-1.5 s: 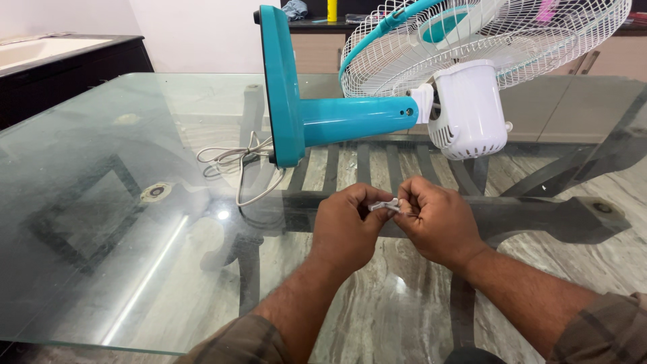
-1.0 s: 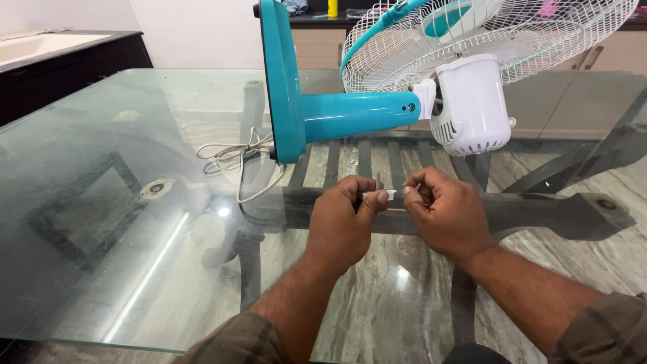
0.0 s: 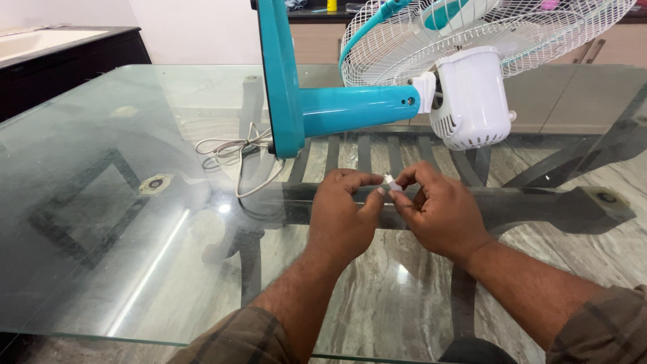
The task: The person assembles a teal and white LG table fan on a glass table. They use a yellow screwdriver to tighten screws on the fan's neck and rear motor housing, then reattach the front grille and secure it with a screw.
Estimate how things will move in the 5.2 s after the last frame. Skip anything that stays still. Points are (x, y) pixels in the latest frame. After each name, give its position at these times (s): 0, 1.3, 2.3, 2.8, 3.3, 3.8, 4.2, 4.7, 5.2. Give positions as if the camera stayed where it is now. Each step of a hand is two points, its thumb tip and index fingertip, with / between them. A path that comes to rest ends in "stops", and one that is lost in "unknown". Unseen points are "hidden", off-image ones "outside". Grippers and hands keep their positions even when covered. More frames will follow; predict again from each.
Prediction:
white wing knob bolt: (389, 185) (387, 191) (389, 196) (390, 191) (382, 198) (383, 195) (385, 189) stops
left hand: (381, 191)/(381, 182) (377, 193)/(373, 195) (353, 184)/(355, 193) (373, 188)/(374, 175) (374, 189)/(375, 186) (367, 192)/(368, 190) (376, 195)/(376, 183) (381, 197)/(375, 193) (379, 194)/(376, 194)
right hand: (392, 196)/(401, 184) (390, 198)/(392, 186) (383, 203)/(388, 190) (387, 196)/(390, 187) (393, 205)/(380, 182) (384, 202)/(383, 189) (388, 197)/(389, 185) (391, 196)/(394, 186) (395, 193)/(395, 182)

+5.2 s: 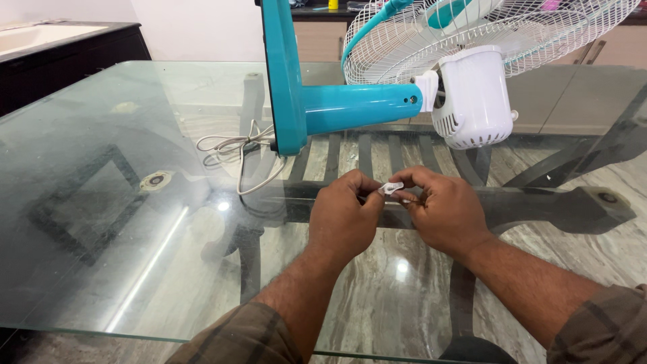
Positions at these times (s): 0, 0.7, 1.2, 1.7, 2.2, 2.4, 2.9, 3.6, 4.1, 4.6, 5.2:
right hand: (396, 191)/(396, 181) (386, 196)/(397, 177) (388, 196)/(398, 178) (390, 201)/(394, 188) (390, 201)/(399, 187) (391, 203)/(399, 190) (392, 197)/(399, 187) (393, 197)/(393, 183) (394, 200)/(396, 188) (391, 205)/(398, 181) (389, 196)/(397, 190)

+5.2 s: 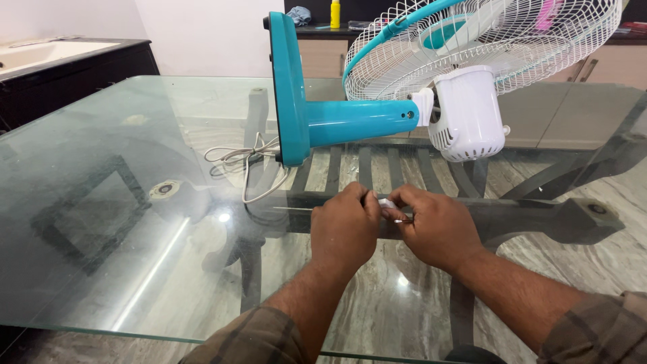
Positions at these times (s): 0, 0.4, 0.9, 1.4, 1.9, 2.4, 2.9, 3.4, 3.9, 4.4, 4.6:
teal and white table fan: (426, 100) (426, 100) (426, 100) (424, 103) (423, 105) (415, 114) (414, 116) (419, 113) (421, 111) (417, 105) (417, 105)
white wing knob bolt: (387, 205) (390, 201) (388, 204) (390, 202) (401, 185) (520, 149) (511, 158) (510, 160) (431, 155) (412, 123) (406, 121)
left hand: (372, 194)/(367, 204) (337, 188)/(291, 165) (314, 155)/(241, 129) (312, 157)/(279, 139) (301, 159)/(278, 146) (282, 167)/(261, 158) (287, 164)/(255, 152) (294, 165)/(256, 155) (295, 171)/(248, 149) (298, 181)/(243, 131) (297, 184)/(249, 132)
right hand: (385, 209)/(393, 203) (391, 208)/(392, 193) (390, 213)/(389, 199) (391, 211)/(392, 197) (402, 195)/(408, 182) (506, 156)/(525, 149) (502, 162)/(515, 164) (501, 164)/(515, 168) (433, 162)/(445, 160) (407, 135)/(418, 132) (401, 132)/(411, 124)

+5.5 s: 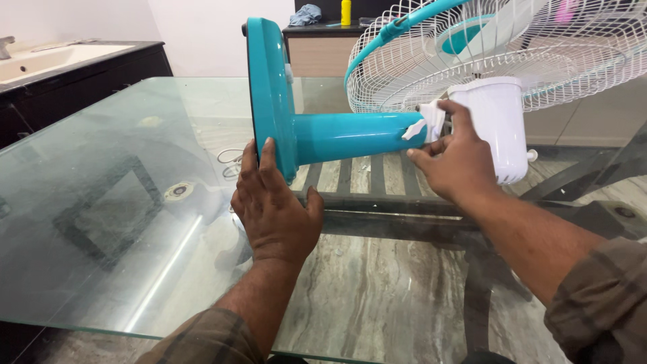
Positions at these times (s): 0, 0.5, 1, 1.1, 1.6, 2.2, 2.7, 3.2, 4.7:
yellow screwdriver: hidden hidden hidden hidden hidden (420, 206) (379, 218) (361, 213) (353, 216)
left hand: (310, 194)/(265, 141) (309, 194)/(265, 141) (308, 194)/(264, 142) (308, 195)/(265, 143) (309, 196)/(263, 143) (320, 195)/(287, 143) (377, 233)/(371, 219) (352, 225)/(353, 215) (350, 221)/(345, 208)
right hand: (411, 156)/(439, 118) (412, 175)/(422, 150) (410, 174)/(409, 146) (417, 170)/(423, 126) (435, 168)/(413, 145) (418, 158)/(410, 137) (404, 177)/(378, 176) (418, 187)/(417, 127) (412, 166)/(412, 126)

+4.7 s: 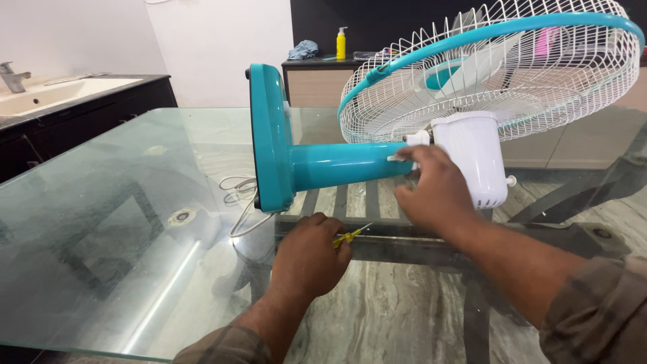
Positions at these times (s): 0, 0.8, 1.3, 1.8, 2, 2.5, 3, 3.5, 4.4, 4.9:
left hand: (345, 243)/(341, 231) (313, 213)/(267, 166) (297, 196)/(263, 186) (298, 195)/(264, 188) (298, 195)/(264, 189) (294, 196)/(262, 189) (297, 198)/(264, 191) (296, 197)/(264, 191) (297, 198)/(264, 192) (296, 199)/(266, 198)
right hand: (402, 190)/(401, 154) (404, 177)/(405, 146) (399, 158)/(405, 153) (405, 168)/(405, 143) (400, 157)/(404, 160) (400, 154)/(424, 150) (417, 156)/(400, 168) (400, 160)/(412, 159) (394, 165)/(414, 168) (411, 156)/(395, 168)

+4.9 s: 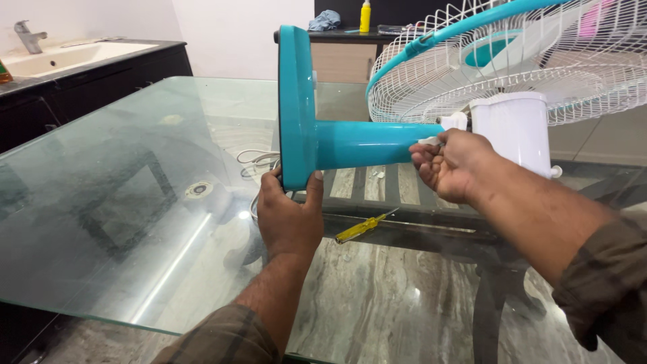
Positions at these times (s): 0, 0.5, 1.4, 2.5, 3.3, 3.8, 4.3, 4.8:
teal and white table fan: (458, 123) (457, 123) (460, 122) (457, 122) (455, 120) (457, 121) (458, 119) (468, 112)
white wing knob bolt: (431, 142) (431, 140) (438, 128) hidden (428, 143) (438, 130) stops
left hand: (317, 175)/(286, 171) (318, 173)/(286, 169) (320, 174)/(288, 174) (320, 174)/(289, 173) (320, 176)/(289, 174) (316, 171)/(283, 168) (320, 122)/(274, 114) (330, 105)/(306, 112)
right hand: (439, 136)/(421, 148) (420, 152)/(455, 137) (430, 127)/(444, 156) (431, 129)/(446, 153) (429, 130)/(435, 163) (449, 168)/(465, 186) (539, 144)/(564, 151) (615, 124)/(588, 145)

